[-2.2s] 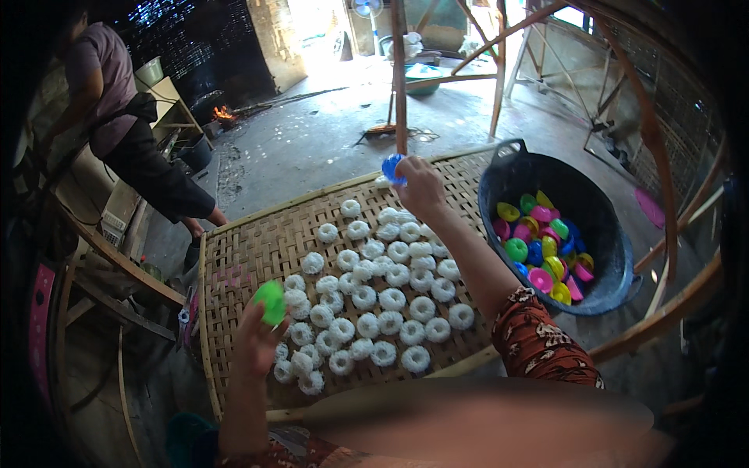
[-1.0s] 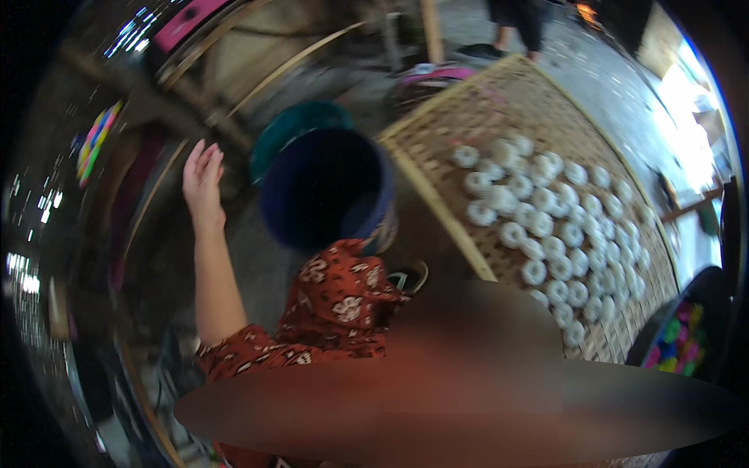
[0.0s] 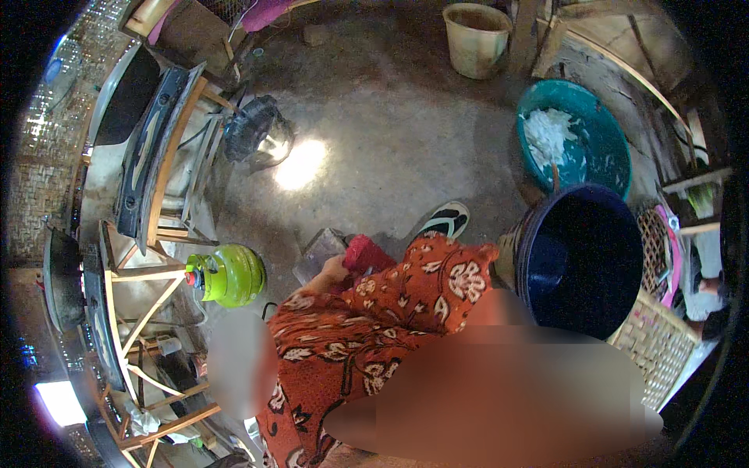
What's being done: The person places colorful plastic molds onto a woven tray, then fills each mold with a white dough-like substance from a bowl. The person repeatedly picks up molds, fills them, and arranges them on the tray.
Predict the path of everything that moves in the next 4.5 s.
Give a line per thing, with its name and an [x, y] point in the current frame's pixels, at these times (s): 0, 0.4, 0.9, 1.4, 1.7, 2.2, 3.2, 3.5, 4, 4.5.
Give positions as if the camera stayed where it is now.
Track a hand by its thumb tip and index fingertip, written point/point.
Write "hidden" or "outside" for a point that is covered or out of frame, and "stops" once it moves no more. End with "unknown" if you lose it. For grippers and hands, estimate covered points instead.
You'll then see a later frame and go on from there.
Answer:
black basin of colorful molds: hidden [691, 298] [677, 191] [308, 63] [271, 109] [246, 125] [240, 106] stops
large dark blue bucket: [576, 263] [576, 263] [576, 263] [576, 263] [576, 263] [576, 263] [562, 326] [566, 322] [565, 321] [593, 296]
teal basin of white dough: [573, 140] [573, 140] [573, 140] [573, 140] [573, 140] [573, 140] [573, 140] [589, 146] [549, 157] [498, 158]
small red stool: [365, 255] [343, 253] hidden hidden hidden hidden hidden hidden hidden hidden
left hand: [352, 274]/[349, 254] [316, 278]/[314, 267] [349, 219]/[348, 215] [232, 116]/[285, 111] [236, 168]/[252, 160] [256, 160]/[255, 156] [471, 97]/[464, 101] [534, 141]/[523, 144] [488, 134]/[489, 139] [439, 161]/[435, 143]
right hand: [608, 393]/[607, 387] [633, 374]/[631, 370] [635, 410]/[648, 393] [398, 137]/[397, 130] [304, 133]/[313, 128] [501, 245]/[497, 235] [490, 362]/[504, 367] [481, 355]/[494, 359] [483, 358]/[494, 365] [522, 352]/[548, 370]

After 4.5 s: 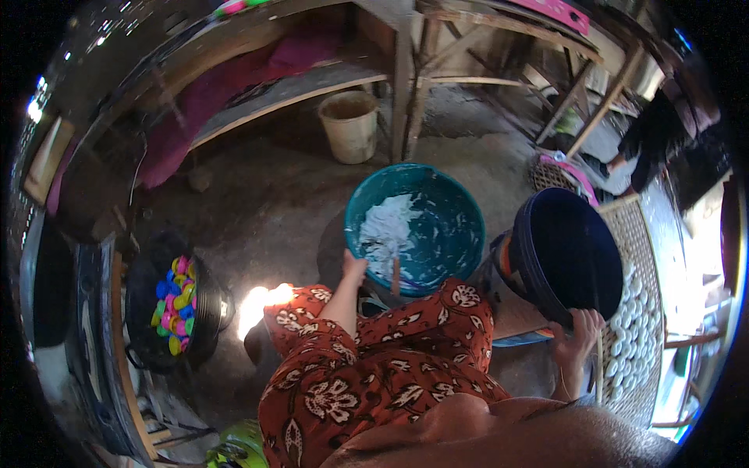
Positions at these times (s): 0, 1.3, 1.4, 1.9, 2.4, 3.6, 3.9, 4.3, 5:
large dark blue bucket: [559, 260] [306, 209] stops
teal basin of white dough: [414, 230] [465, 226] [466, 227] [475, 243] stops
wooden spatula: [396, 270] [396, 270] [396, 270] [451, 286] [457, 271] [404, 234] [409, 237] stops
purple plastic spoon: [412, 284] hidden hidden hidden hidden [454, 291] [458, 295] [497, 298] [455, 253]
left hand: [367, 263]/[353, 251] [381, 246]/[386, 227] [394, 250]/[398, 228] [414, 262]/[400, 241] [413, 277]/[405, 241] [410, 254]/[401, 250] stops
right hand: [550, 321]/[571, 314] [447, 265]/[459, 247] [459, 287]/[469, 273] [451, 303]/[452, 301] [477, 281]/[475, 276] [470, 302]/[467, 298] [475, 300]/[473, 297] [502, 295]/[504, 299] [472, 247]/[473, 248]

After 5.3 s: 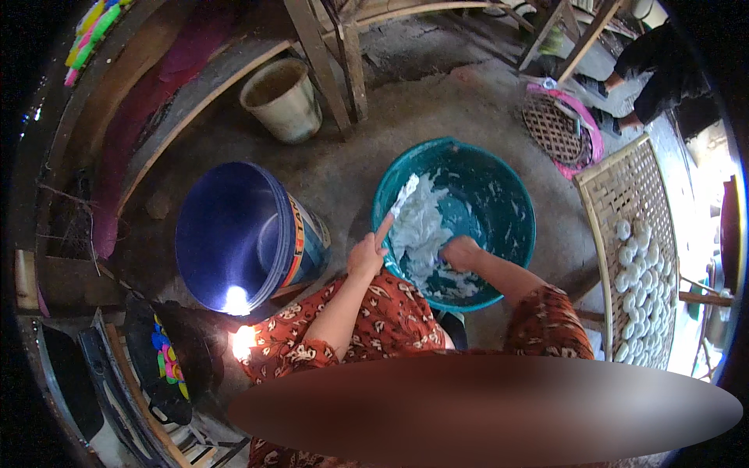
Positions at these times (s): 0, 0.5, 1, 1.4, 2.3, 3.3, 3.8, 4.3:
wooden spatula: [394, 212] [390, 209] [377, 209] [369, 216] [368, 225] [370, 218] [365, 229] [365, 219]
purple plastic spoon: hidden hidden hidden hidden [446, 250] [486, 236] [441, 240] [447, 270]
right hand: [452, 255]/[453, 256] [419, 245]/[422, 246] [414, 216]/[417, 217] [443, 250]/[445, 252] [476, 250]/[475, 249] [503, 239]/[505, 235] [468, 244]/[469, 242] [450, 279]/[454, 283]

